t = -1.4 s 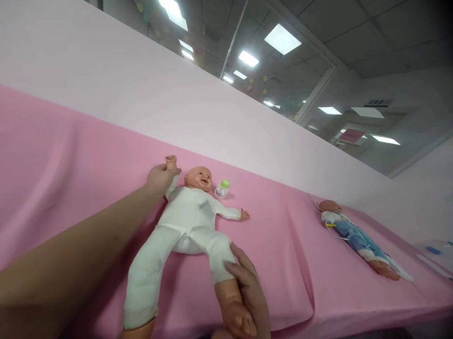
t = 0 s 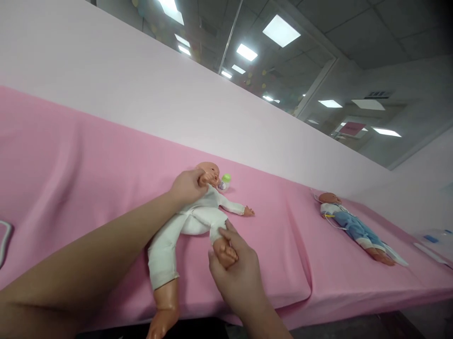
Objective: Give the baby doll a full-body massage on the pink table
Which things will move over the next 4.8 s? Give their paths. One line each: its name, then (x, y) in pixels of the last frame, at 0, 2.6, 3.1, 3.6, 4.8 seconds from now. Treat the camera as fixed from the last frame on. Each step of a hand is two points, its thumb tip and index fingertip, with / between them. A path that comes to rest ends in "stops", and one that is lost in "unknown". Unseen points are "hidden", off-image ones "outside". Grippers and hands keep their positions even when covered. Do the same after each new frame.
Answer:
left hand: (208, 186)/(207, 182) (205, 181)/(202, 178) (174, 165)/(175, 169) (193, 175)/(189, 174) (173, 163)/(171, 166)
right hand: (215, 254)/(219, 229) (203, 226)/(208, 204) (209, 251)/(213, 222) (212, 281)/(215, 248) (212, 284)/(208, 254)

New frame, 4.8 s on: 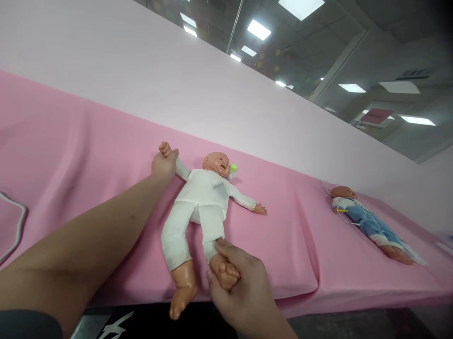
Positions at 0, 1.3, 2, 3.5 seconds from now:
baby doll in white bodysuit: (202, 196) (205, 189) (206, 188) (204, 185)
right hand: (216, 272)/(212, 244) (226, 272)/(225, 242) (219, 279)/(227, 244) (222, 244)/(225, 222)

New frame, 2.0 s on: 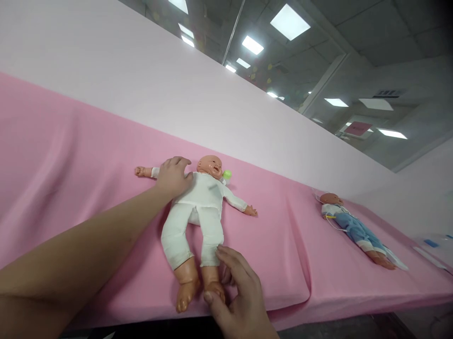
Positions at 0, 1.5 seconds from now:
right hand: (212, 294)/(221, 255) (215, 255)/(219, 232)

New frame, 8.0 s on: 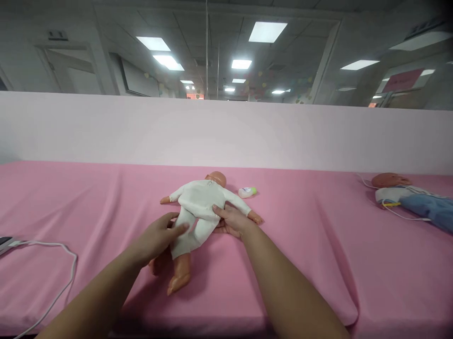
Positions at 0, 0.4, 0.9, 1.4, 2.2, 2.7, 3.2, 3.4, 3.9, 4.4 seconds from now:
baby doll in white bodysuit: (200, 204) (208, 204) (210, 208) (211, 202) (207, 211) stops
right hand: (213, 207)/(211, 204) (217, 223)/(213, 208) (221, 227)/(221, 216) (221, 220)/(224, 215) (213, 218)/(218, 226) (214, 214)/(222, 228) (215, 218)/(213, 218) (215, 216)/(216, 204) (216, 219)/(217, 202) (219, 211)/(220, 206)

